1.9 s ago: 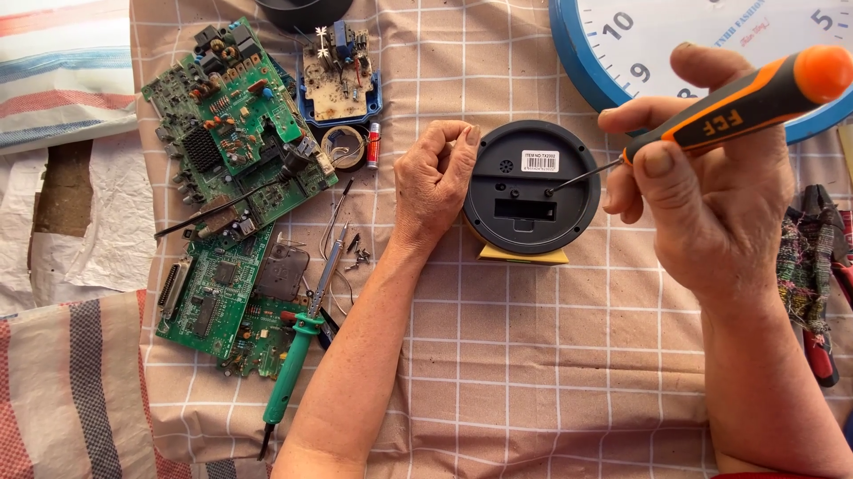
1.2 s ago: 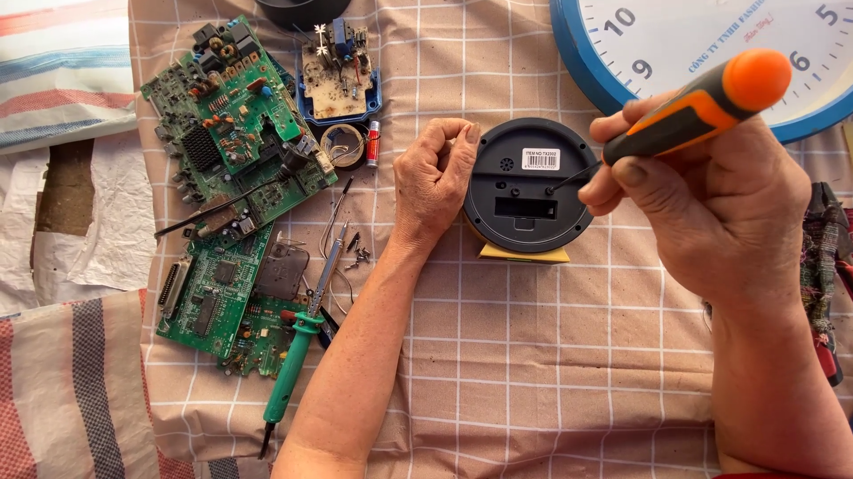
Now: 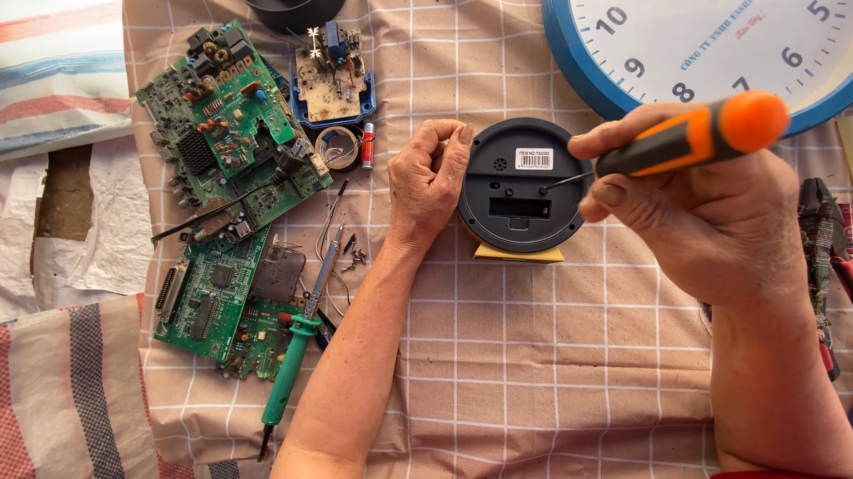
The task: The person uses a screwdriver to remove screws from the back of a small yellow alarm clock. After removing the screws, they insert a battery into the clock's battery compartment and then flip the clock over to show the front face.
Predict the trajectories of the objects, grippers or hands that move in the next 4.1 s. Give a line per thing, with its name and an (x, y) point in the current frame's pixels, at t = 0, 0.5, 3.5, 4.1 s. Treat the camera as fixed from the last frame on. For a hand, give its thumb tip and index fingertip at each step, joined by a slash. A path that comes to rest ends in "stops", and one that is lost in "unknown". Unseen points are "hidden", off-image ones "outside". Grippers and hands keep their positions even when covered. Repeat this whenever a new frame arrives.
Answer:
orange and black screwdriver: (662, 148) (677, 153) (776, 459) (731, 184)
right hand: (597, 185)/(607, 143) (593, 184)/(631, 145) (675, 437)/(670, 368) (638, 206)/(669, 192)

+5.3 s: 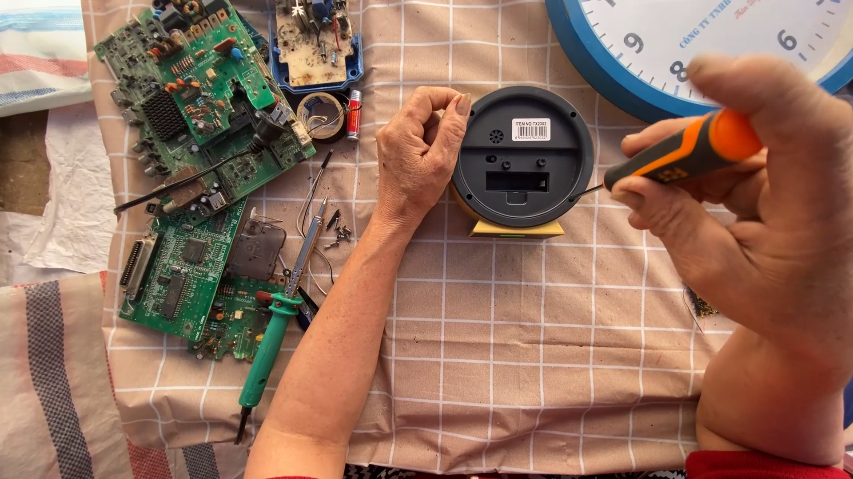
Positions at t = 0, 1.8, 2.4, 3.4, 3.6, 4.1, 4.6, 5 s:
small yellow alarm clock: (522, 160) (531, 162) (529, 163) (535, 165) (528, 166) (525, 217) (533, 278) (533, 278)
orange and black screwdriver: (662, 160) (770, 108) (735, 75) (722, 164) (640, 164) (629, 231) (616, 221) (614, 218)
left hand: (464, 104)/(465, 111) (479, 113)/(479, 104) (482, 119)/(484, 106) (489, 117)/(492, 105) (482, 122)/(485, 109) (491, 166)/(492, 166) (286, 237)/(279, 230) (341, 244)/(330, 235)
right hand: (624, 197)/(710, 81) outside/(830, 104) (793, 58)/(792, 41) (687, 71)/(680, 84) (622, 97)/(633, 57) (596, 156)/(586, 153) (604, 132)/(601, 129) (601, 129)/(601, 128)

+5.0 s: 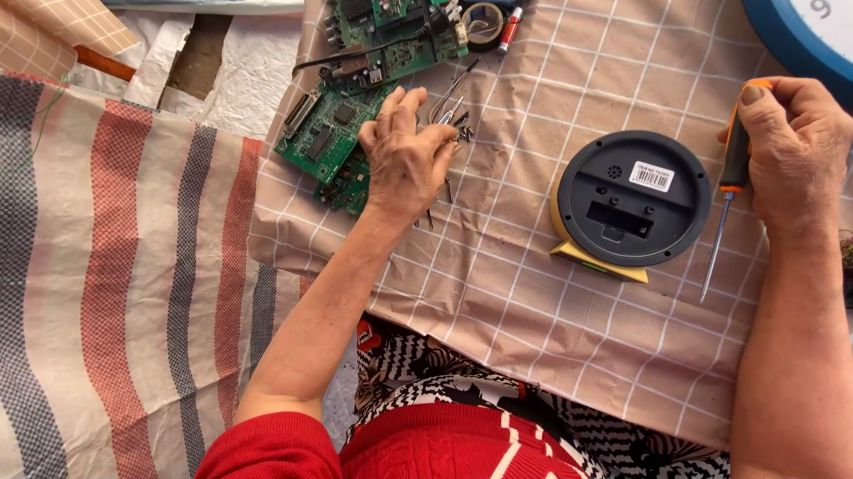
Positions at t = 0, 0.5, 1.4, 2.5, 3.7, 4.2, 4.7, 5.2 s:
small yellow alarm clock: (632, 201) (632, 201) (632, 201) (632, 201) (627, 201) (617, 221) (620, 226) (621, 286)
orange and black screwdriver: (730, 188) (725, 190) (731, 189) (728, 190) (718, 192) (699, 190) (727, 237) (712, 238)
left hand: (454, 150)/(449, 137) (454, 140)/(451, 140) (577, 139)/(589, 131) (448, 113)/(452, 107) (593, 204)/(546, 138) (598, 202)/(578, 159) (584, 225)/(564, 184) (601, 238)/(608, 208)
right hand: (748, 89)/(746, 92) (746, 94)/(745, 93) (756, 92)/(748, 95) (756, 96)/(747, 94) (738, 98)/(737, 98) (688, 115)/(703, 113) (675, 143)/(673, 162) (664, 152)/(645, 150)

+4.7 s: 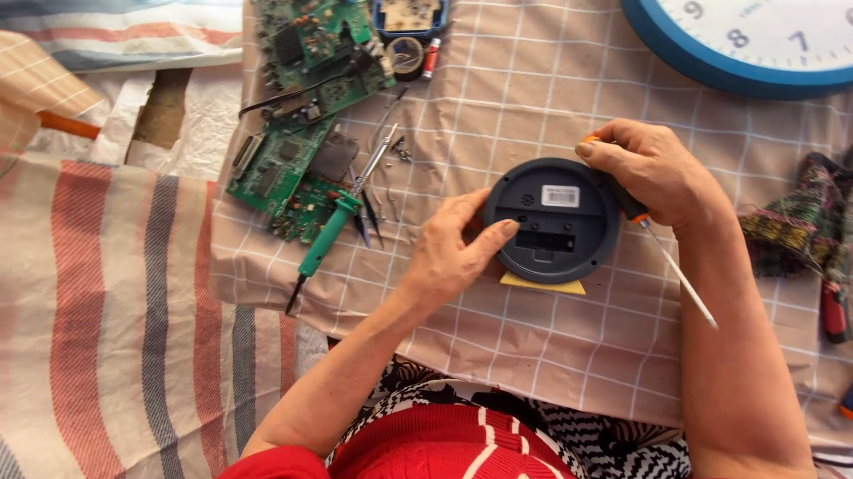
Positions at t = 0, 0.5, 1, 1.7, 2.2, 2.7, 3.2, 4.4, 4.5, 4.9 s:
small yellow alarm clock: (552, 222) (556, 277) (542, 223) (503, 234) (510, 254) (537, 228) (584, 204) stops
orange and black screwdriver: (642, 221) (625, 223) (612, 227) (564, 246) (561, 249) (579, 272) (659, 206) (663, 203) stops
red AA battery: (431, 59) (431, 59) (431, 59) (431, 59) (431, 59) (431, 59) (431, 59) (431, 59) (431, 59) (448, 50)
left hand: (509, 225)/(494, 190) (528, 235)/(531, 207) (479, 201)/(487, 188) (500, 234)/(471, 168) (513, 267)/(474, 177) (558, 305)/(519, 199) (472, 140)/(476, 132) (453, 60)/(426, 63) (448, 59)/(426, 65) (465, 58)/(441, 58)
right hand: (584, 142)/(588, 158) (571, 151)/(558, 151) (562, 136)/(547, 142) (526, 162)/(514, 162) (517, 169)/(511, 176) (552, 144)/(538, 153) (627, 118)/(639, 135) stops

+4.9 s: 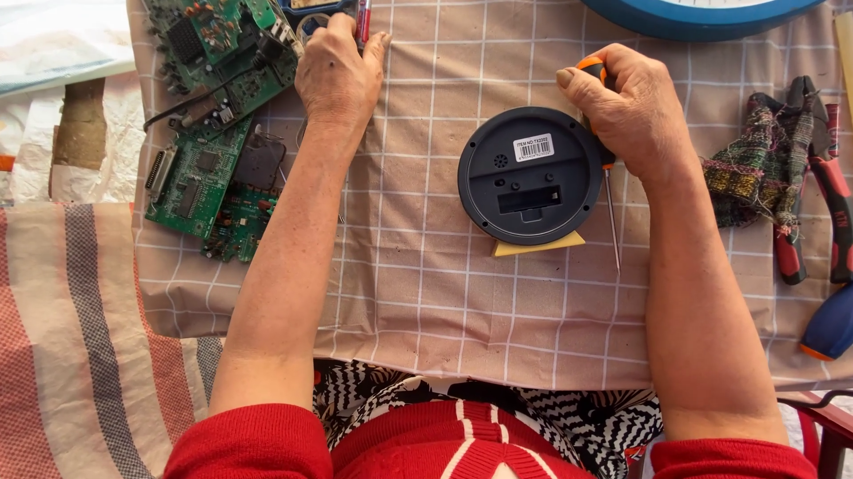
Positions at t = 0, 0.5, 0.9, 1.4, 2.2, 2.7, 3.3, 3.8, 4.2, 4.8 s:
small yellow alarm clock: (529, 178) (529, 178) (529, 178) (529, 178) (529, 178) (529, 178) (529, 178) (529, 178) (527, 171) (445, 117)
red AA battery: (364, 24) (460, 100) (483, 165) (516, 181) (543, 199) hidden hidden (523, 197) (523, 197) hidden
left hand: (384, 31)/(358, 34) (452, 112)/(451, 96) (478, 164)/(484, 122) (522, 195)/(543, 159) (539, 199)/(564, 187) (538, 191)/(544, 193) (524, 192)/(535, 173) (515, 229)/(469, 163) (595, 246)/(561, 155) (391, 159)/(395, 118)

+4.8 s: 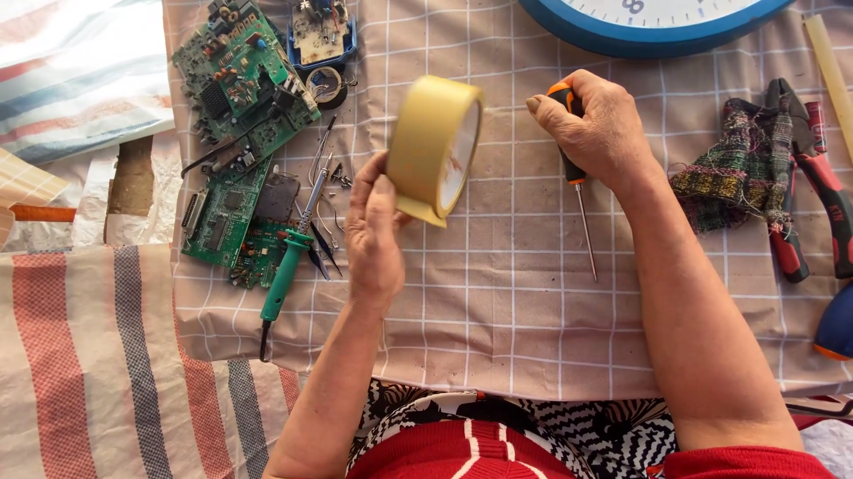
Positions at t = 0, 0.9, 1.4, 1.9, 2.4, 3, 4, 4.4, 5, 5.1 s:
small yellow alarm clock: (435, 148) (424, 143) (441, 21) (435, 19) stops
left hand: (386, 188)/(389, 152) (422, 178)/(367, 115) (441, 67)/(384, 25) (415, 70)/(361, 32) (401, 56)/(366, 16) stops
right hand: (532, 100)/(561, 117) (530, 106)/(549, 108) (533, 106)/(548, 102) (524, 108)/(549, 121) (523, 113)/(543, 120) (523, 114)/(547, 120) (518, 115)/(547, 120) stops

